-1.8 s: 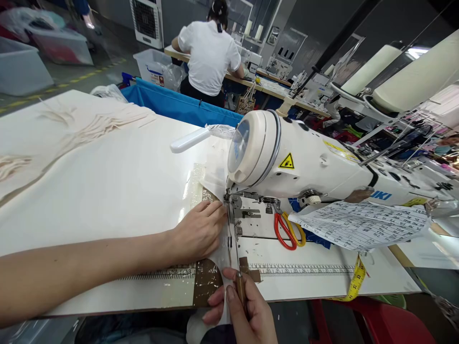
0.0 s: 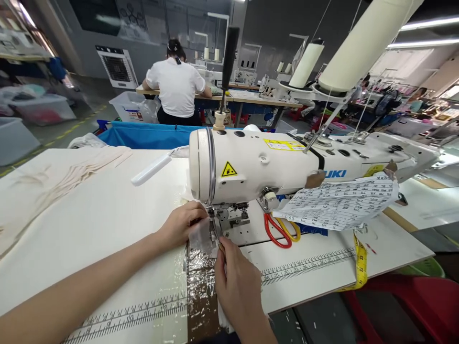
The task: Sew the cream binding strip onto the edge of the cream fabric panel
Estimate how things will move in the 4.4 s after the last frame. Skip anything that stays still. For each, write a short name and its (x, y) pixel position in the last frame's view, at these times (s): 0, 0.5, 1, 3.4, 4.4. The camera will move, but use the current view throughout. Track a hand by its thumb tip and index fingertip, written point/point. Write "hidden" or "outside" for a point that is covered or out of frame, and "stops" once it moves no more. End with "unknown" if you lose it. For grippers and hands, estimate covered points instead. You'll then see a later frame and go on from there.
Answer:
wooden-handled awl: (220, 247) (220, 245) (218, 242) hidden (228, 264)
cream fabric panel: (204, 237) (205, 236) (203, 235) (215, 315) (206, 292)
left hand: (207, 217)/(206, 221) (209, 216)/(206, 220) (208, 217)/(205, 219) (199, 229)/(213, 227) (203, 229)/(212, 227)

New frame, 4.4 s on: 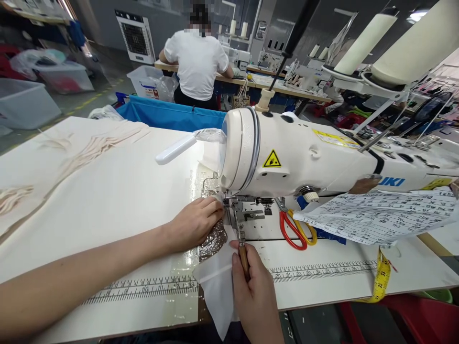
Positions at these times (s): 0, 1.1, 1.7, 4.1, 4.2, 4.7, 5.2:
wooden-handled awl: (242, 256) (212, 261) (235, 237) hidden (243, 299) (240, 285) (236, 274)
cream fabric panel: (219, 279) (202, 274) (217, 247) (222, 282) (223, 280) (227, 278) (224, 270)
left hand: (219, 218)/(226, 216) (224, 218)/(223, 217) (220, 204)/(219, 210) (219, 232)/(229, 220) (219, 231)/(229, 218) (222, 243)/(231, 224) (222, 245)/(232, 227)
right hand: (236, 252)/(229, 245) (209, 270)/(201, 250) (240, 244)/(233, 231) unknown

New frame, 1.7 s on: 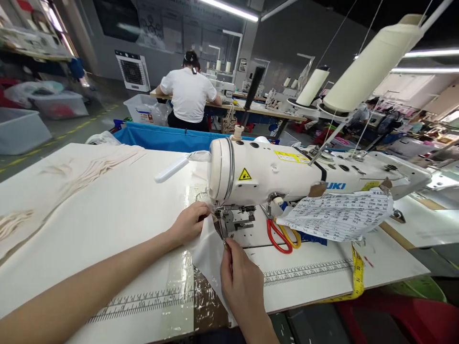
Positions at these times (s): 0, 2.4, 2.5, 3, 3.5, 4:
wooden-handled awl: (226, 245) hidden (236, 304) (233, 290) (229, 279) (224, 260)
cream fabric panel: (211, 256) (216, 290) (216, 288) (220, 285) (217, 277) (214, 259)
left hand: (213, 217)/(211, 222) (211, 242)/(221, 230) (212, 242)/(221, 229) (215, 252)/(223, 234) (215, 254)/(224, 237) (211, 239)/(219, 224)

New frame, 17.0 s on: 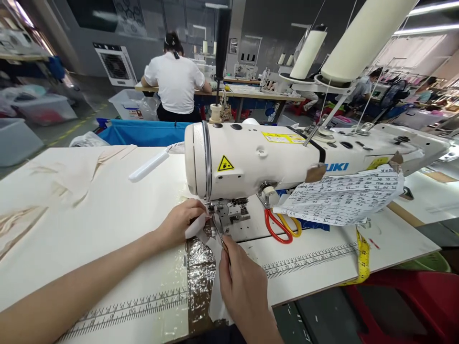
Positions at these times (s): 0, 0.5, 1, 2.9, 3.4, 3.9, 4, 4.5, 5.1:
wooden-handled awl: (224, 247) (222, 245) (219, 241) hidden hidden (241, 300) (239, 293) (233, 276) (229, 262)
cream fabric panel: (212, 247) (207, 241) (207, 239) (228, 327) (219, 324) (214, 310) (213, 304) (210, 288) (206, 274)
left hand: (205, 217)/(207, 221) (205, 214)/(206, 221) (204, 216)/(208, 217) (196, 236)/(213, 224) (198, 229)/(213, 223) (201, 225)/(213, 222) (201, 222)/(211, 221) (200, 225)/(211, 222) (202, 230)/(211, 222)

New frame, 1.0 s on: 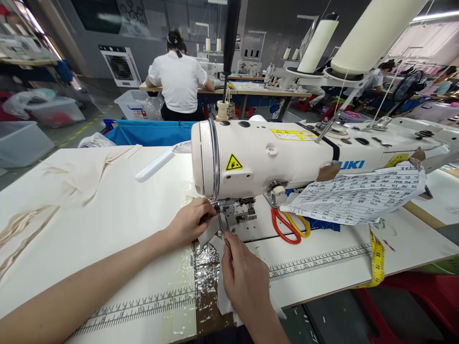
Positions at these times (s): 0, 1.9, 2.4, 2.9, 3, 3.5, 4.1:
wooden-handled awl: (226, 241) hidden hidden (249, 301) (247, 295) (240, 277) (236, 263)
cream fabric panel: (213, 239) (236, 328) (227, 325) (222, 310) (221, 305) (217, 289) (213, 274)
left hand: (209, 215)/(214, 216) (202, 236)/(219, 223) (204, 228)/(219, 223) (207, 225)/(219, 222) (207, 222)/(217, 220) (207, 225)/(217, 221) (208, 230)/(217, 222)

